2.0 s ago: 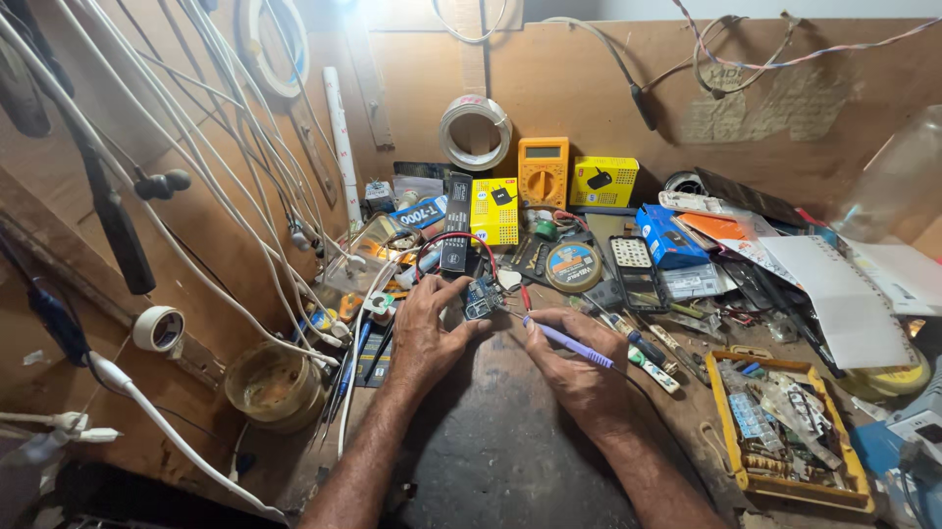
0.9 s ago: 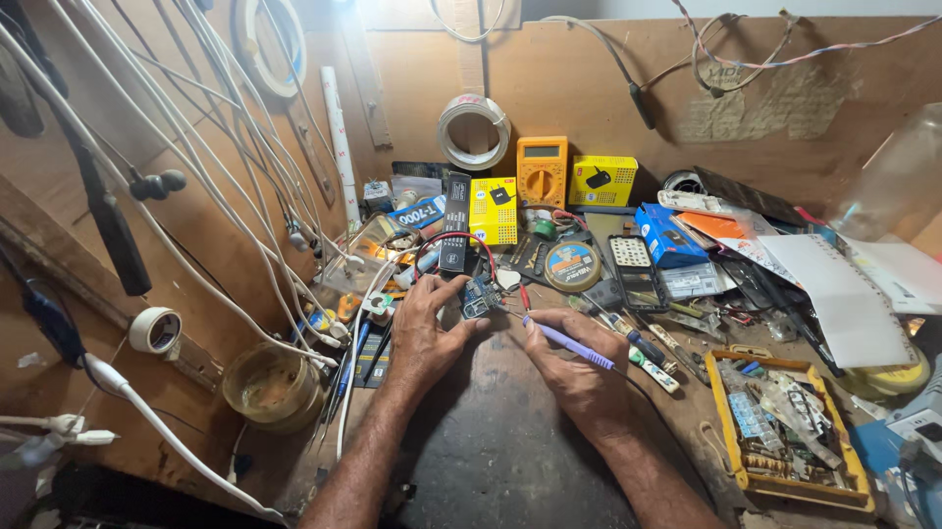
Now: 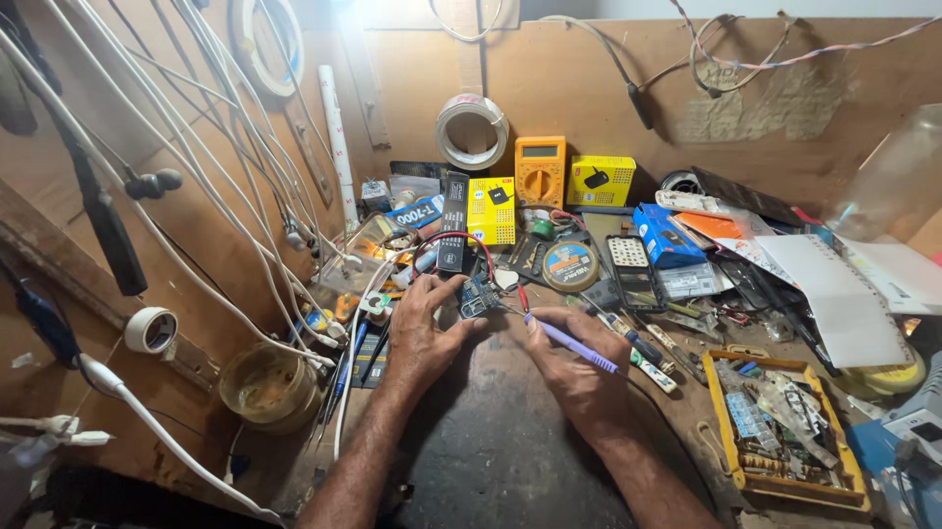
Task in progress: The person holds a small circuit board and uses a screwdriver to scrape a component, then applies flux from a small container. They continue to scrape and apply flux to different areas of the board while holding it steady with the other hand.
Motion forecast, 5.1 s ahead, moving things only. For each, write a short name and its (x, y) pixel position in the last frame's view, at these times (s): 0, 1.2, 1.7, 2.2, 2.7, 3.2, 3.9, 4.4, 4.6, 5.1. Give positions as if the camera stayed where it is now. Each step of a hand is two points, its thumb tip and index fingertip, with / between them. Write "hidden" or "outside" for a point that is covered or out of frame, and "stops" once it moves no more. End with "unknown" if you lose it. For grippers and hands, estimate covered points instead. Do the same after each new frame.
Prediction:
purple-handled soldering iron: (567, 342) (555, 344) (557, 344) (557, 344) (556, 344) (557, 344) (557, 343) (565, 342) (573, 338) (604, 329)
right hand: (532, 327)/(536, 312) (523, 337)/(527, 318) (524, 335)/(528, 318) (524, 336)/(527, 318) (523, 337)/(525, 318) (524, 338)/(527, 320) (525, 335)/(528, 317) (529, 331)/(531, 315) (539, 322)/(541, 302) (565, 307)/(572, 301)

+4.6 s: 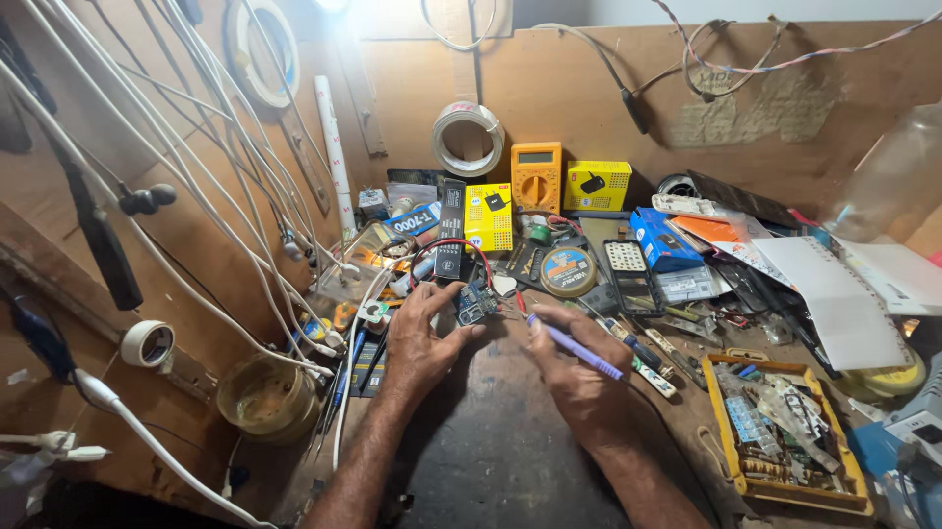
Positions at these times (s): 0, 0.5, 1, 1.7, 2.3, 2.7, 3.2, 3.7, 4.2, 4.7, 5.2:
small circuit board: (473, 304) (468, 303) (473, 336) (441, 361) stops
purple-handled soldering iron: (570, 345) (601, 336) (619, 343) (657, 344) (658, 344) (656, 342) (643, 353) (639, 354) (638, 356) (639, 358) (614, 368)
left hand: (482, 332)/(461, 286) (481, 332)/(462, 282) (497, 357)/(474, 312) (550, 305)/(535, 290) (525, 251)/(515, 251) (509, 343)/(505, 341) (507, 369)/(496, 372) (535, 353)/(527, 346) (537, 356)/(533, 341) (529, 356)/(534, 352) (533, 360)/(539, 355)
right hand: (535, 330)/(538, 310) (561, 315)/(568, 308) (581, 319)/(588, 322) (619, 308)/(628, 308) (625, 305)/(633, 306) (622, 306)/(633, 305) (598, 336)/(602, 335) (595, 334)/(599, 333) (596, 334)/(601, 333) (595, 336)/(601, 335) (562, 352)/(560, 330)

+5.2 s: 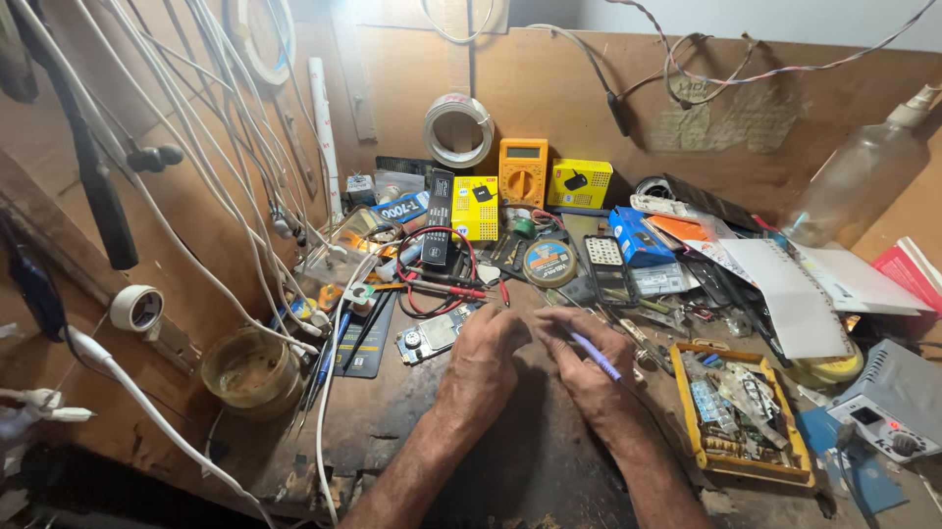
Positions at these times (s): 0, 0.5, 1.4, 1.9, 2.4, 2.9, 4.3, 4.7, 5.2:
small circuit board: (437, 334) (437, 334) (437, 334) (437, 334) (437, 334) (437, 334) (450, 323) (441, 319) (433, 295)
purple-handled soldering iron: (590, 350) (588, 352) (599, 345) (597, 350) (597, 349) (600, 348) (585, 344) (582, 338) (555, 321)
left hand: (514, 342)/(520, 337) (517, 333)/(508, 333) (504, 329)/(495, 335) (498, 335)/(496, 343) (501, 335)/(497, 342) (501, 336)/(495, 343) (452, 351)/(433, 309) (442, 339)/(429, 299) (414, 309)/(432, 276)
right hand: (542, 334)/(540, 313) (538, 342)/(538, 325) (566, 320)/(562, 304) (557, 331)/(560, 332) (555, 335)/(558, 338) (559, 331)/(562, 333) (545, 327)/(546, 317) (545, 324)/(548, 314) (520, 302)/(524, 297)

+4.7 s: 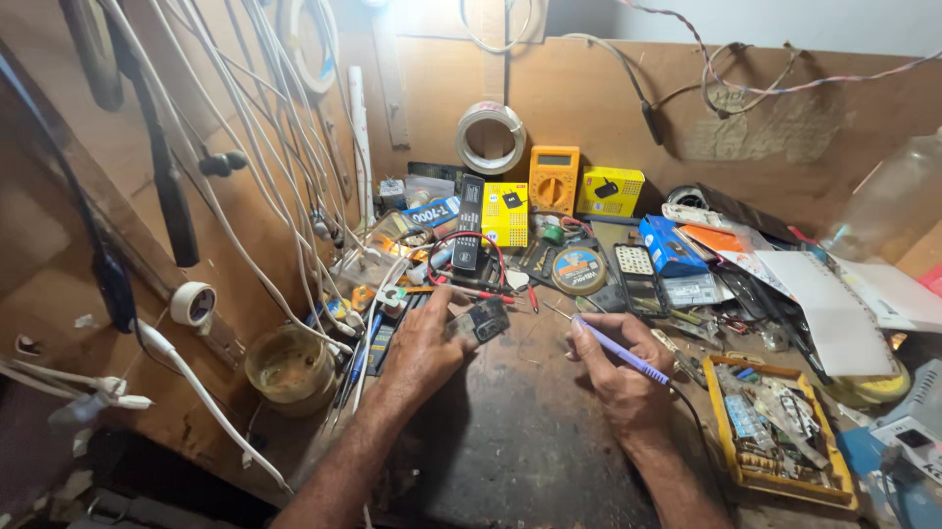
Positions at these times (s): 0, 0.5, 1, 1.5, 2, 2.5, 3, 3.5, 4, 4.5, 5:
small circuit board: (478, 323) (471, 302) stops
purple-handled soldering iron: (615, 348) (588, 331) (583, 338) (578, 342) stops
left hand: (473, 343)/(462, 303) (447, 312)/(465, 281) (489, 322)/(471, 278) (475, 323)/(462, 282) stops
right hand: (578, 333)/(580, 323) (554, 310)/(557, 305) (545, 320)/(549, 315) (538, 325)/(544, 318) stops

